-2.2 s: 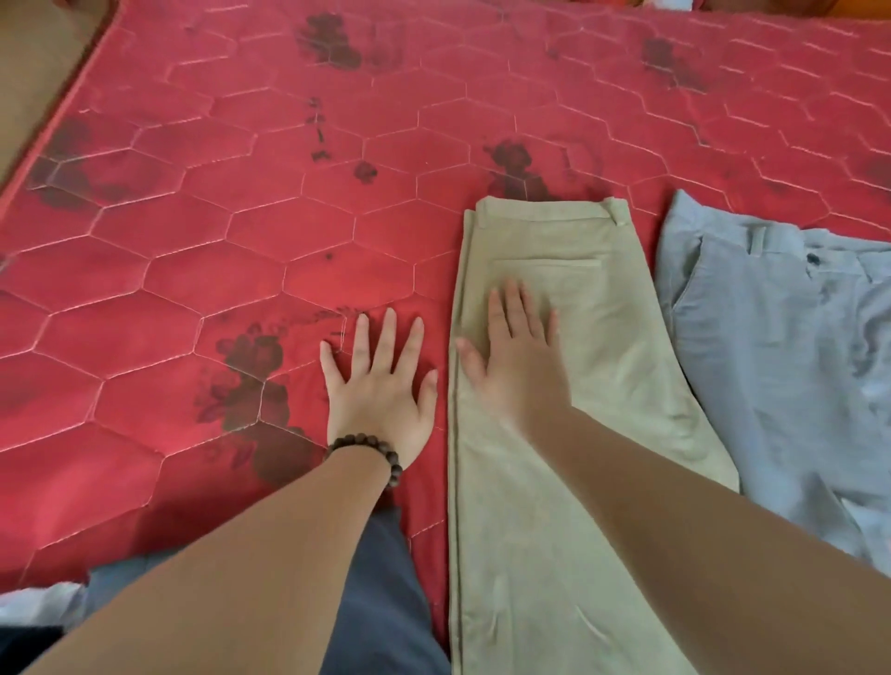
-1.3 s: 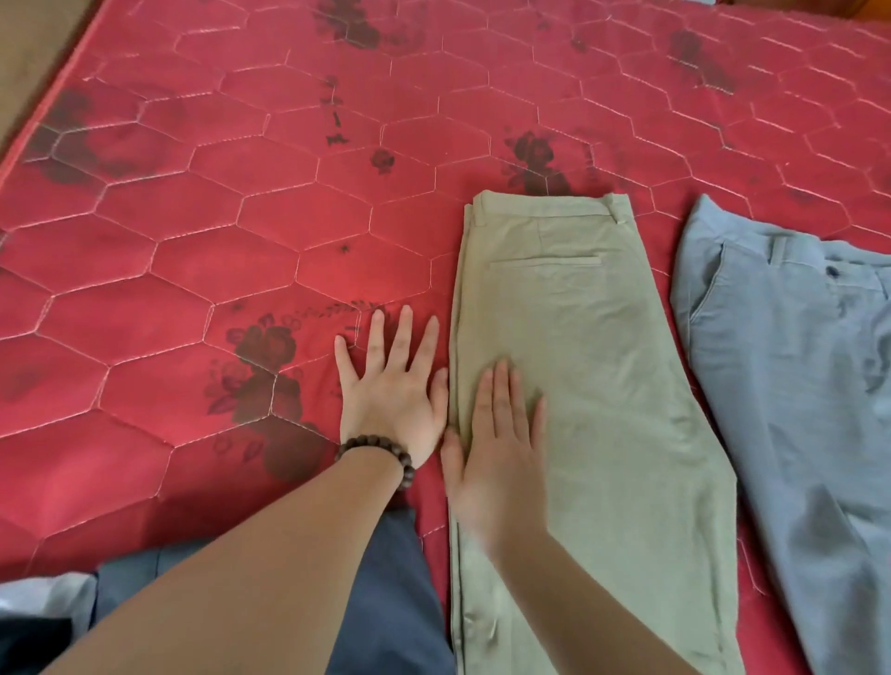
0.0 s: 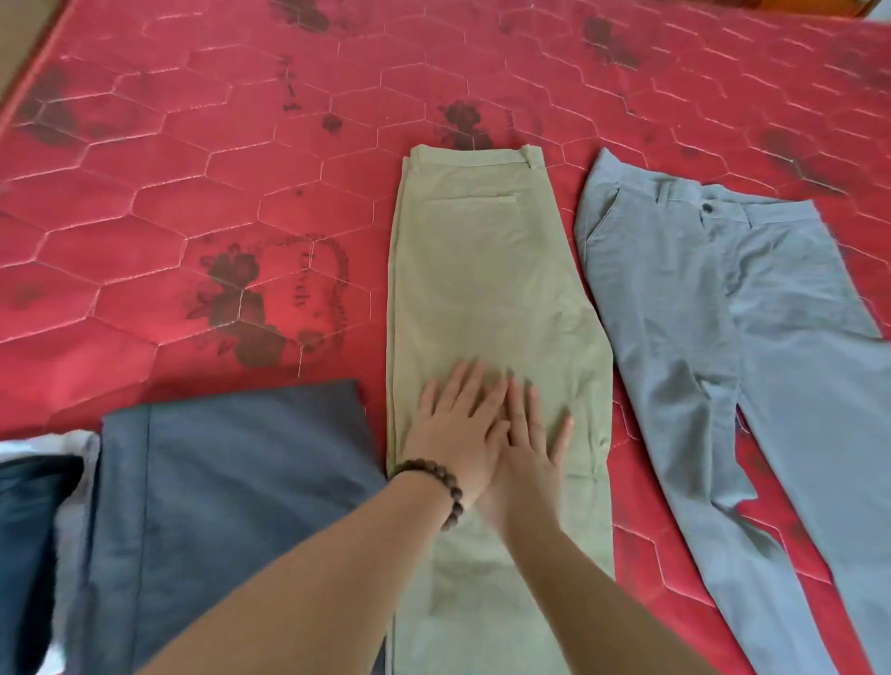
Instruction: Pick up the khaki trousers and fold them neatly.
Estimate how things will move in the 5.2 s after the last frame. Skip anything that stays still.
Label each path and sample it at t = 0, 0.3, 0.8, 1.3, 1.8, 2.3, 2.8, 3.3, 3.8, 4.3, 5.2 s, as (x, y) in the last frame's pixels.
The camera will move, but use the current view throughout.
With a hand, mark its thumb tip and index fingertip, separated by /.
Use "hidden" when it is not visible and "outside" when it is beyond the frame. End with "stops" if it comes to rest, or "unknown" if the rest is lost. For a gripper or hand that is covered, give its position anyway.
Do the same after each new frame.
khaki trousers: (498, 355) (498, 355) (498, 355) (498, 554) (502, 558) (502, 595) outside (525, 642) (485, 433) (486, 399) (475, 390)
left hand: (500, 413)/(499, 365) (486, 540)/(436, 470) outside outside outside outside outside outside (440, 534)/(445, 548) (434, 385)/(454, 375) (437, 353)/(445, 322)
right hand: (470, 441)/(498, 385) (548, 573)/(569, 516) outside outside outside outside outside outside (612, 537)/(597, 512) (607, 373)/(596, 354) (538, 356)/(534, 352)

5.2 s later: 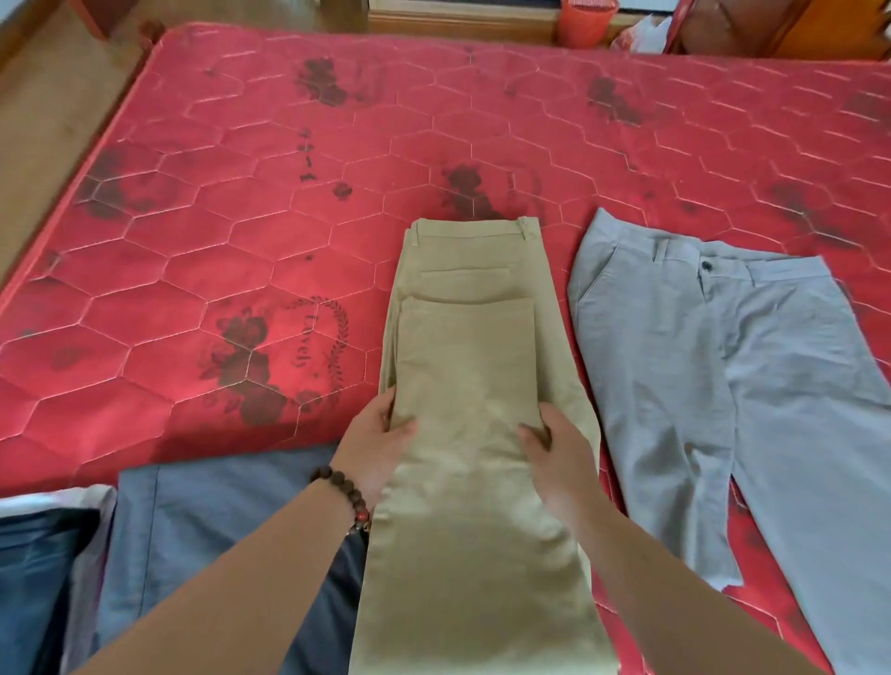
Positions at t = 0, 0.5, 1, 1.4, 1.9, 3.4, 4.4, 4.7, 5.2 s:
khaki trousers: (471, 445) (480, 420) (476, 416) (481, 417) (507, 511) (506, 586) (529, 647) (500, 577) (505, 547)
left hand: (421, 423)/(429, 392) (404, 424)/(397, 435) (402, 446)/(382, 447) (399, 557)/(405, 573) outside outside (419, 495)/(406, 528) (417, 526)/(409, 545) (465, 520)/(467, 467)
right hand: (520, 426)/(518, 421) (524, 429)/(532, 452) (527, 459)/(553, 483) (544, 578)/(565, 591) outside outside (637, 616)/(631, 595) (573, 577)/(579, 562) (529, 521)/(540, 465)

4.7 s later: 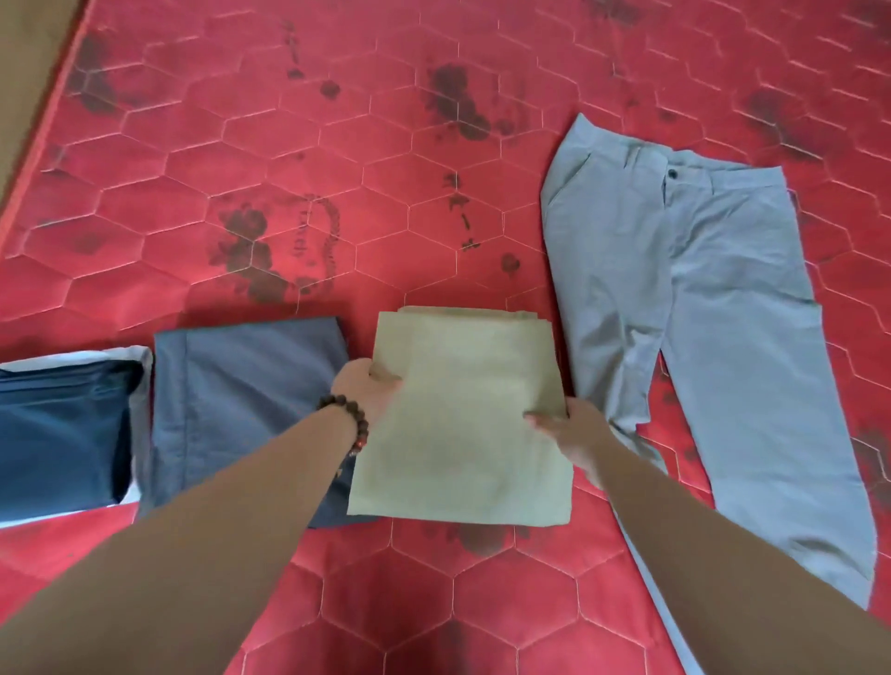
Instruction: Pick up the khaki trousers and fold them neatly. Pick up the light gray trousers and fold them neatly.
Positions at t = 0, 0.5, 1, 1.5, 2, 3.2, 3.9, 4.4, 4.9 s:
khaki trousers: (464, 415) (468, 394) (468, 394) (472, 409) (339, 415) (268, 428) stops
left hand: (400, 379)/(393, 391) (438, 375)/(441, 336) (454, 380)/(442, 333) (420, 398)/(416, 349) (259, 410)/(252, 362) (245, 410)/(222, 361) (262, 483)/(241, 432) (330, 465)/(296, 412) (628, 349)/(572, 289)
right hand: (521, 417)/(528, 410) (489, 376)/(500, 334) (473, 374)/(477, 333) (505, 407)/(554, 356) (384, 410)/(397, 384) (260, 413)/(262, 366) (288, 479)/(291, 428) (358, 451)/(364, 402) (668, 382)/(692, 342)

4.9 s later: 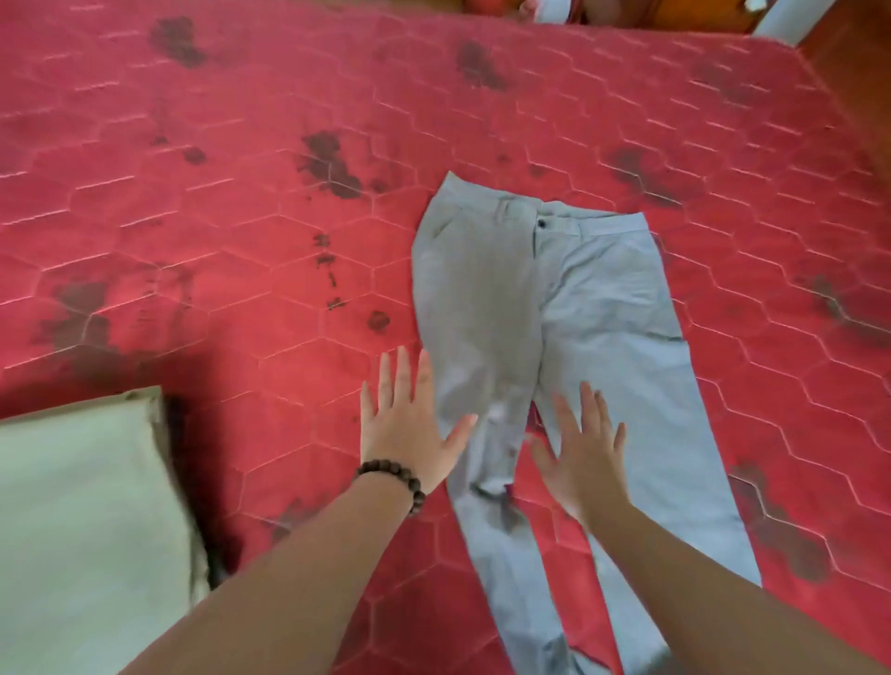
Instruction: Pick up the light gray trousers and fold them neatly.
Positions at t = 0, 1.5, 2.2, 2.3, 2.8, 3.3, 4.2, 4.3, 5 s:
light gray trousers: (554, 376) (554, 376) (531, 495) (531, 497) (594, 585) hidden hidden hidden hidden
left hand: (470, 409)/(415, 347) (528, 613)/(484, 527) (504, 382)/(480, 318) (503, 377)/(472, 342) (514, 406)/(487, 398) unknown
right hand: (531, 436)/(554, 391) (552, 579)/(581, 517) (567, 394)/(582, 332) (577, 388)/(598, 347) (730, 446)/(781, 453) unknown

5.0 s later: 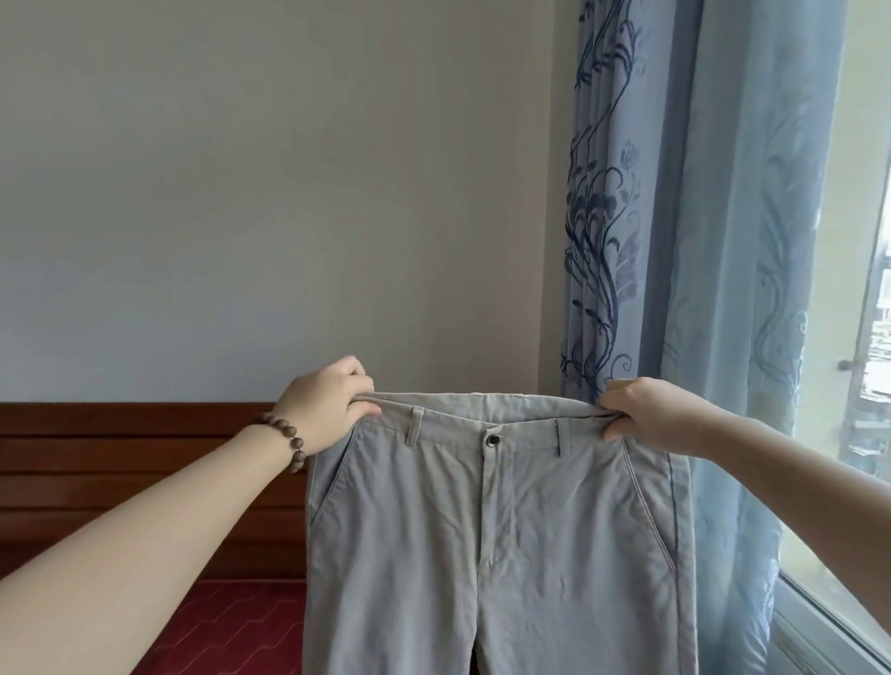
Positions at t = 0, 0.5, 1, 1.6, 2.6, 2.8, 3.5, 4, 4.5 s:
light gray trousers: (490, 550) (467, 558) (478, 571) (470, 576) (329, 565) (276, 575) outside outside outside
left hand: (383, 401)/(367, 398) (376, 411)/(363, 424) (470, 411)/(455, 433) (446, 435)/(452, 414) (212, 430)/(219, 424) (120, 489)/(142, 465) outside outside outside
right hand: (597, 432)/(619, 419) (567, 420)/(603, 438) (485, 426)/(505, 439) (524, 398)/(537, 395) (369, 428)/(364, 428) (332, 398)/(322, 396) (155, 580)/(182, 587) outside outside

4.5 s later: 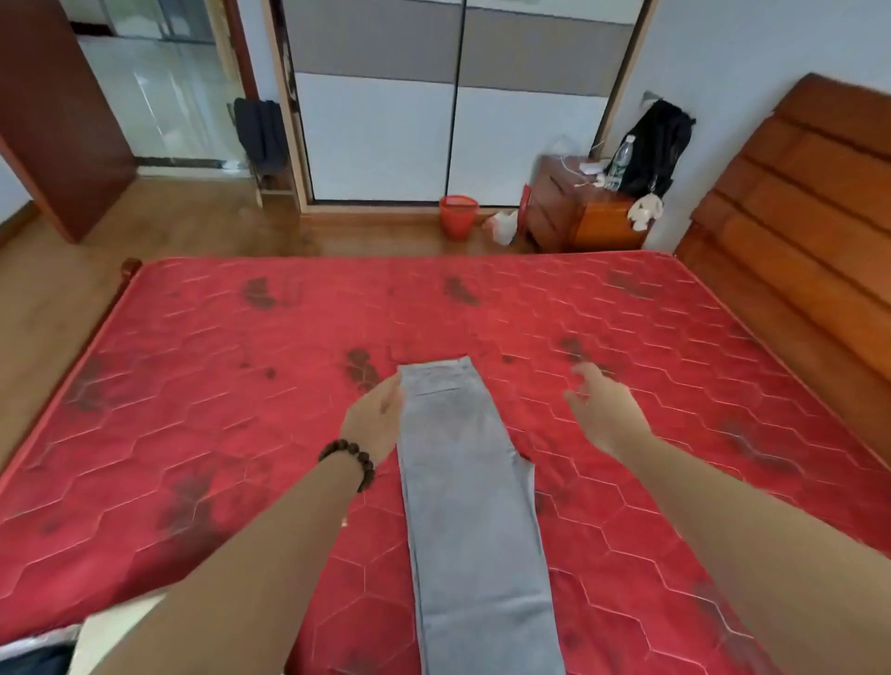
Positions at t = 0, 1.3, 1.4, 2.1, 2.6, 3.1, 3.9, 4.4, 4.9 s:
light gray trousers: (471, 522) (471, 522) (471, 522) (478, 594) (492, 639) outside outside stops
left hand: (399, 388)/(399, 372) outside outside outside outside outside outside outside outside
right hand: (566, 391)/(571, 373) outside outside outside outside outside outside outside outside

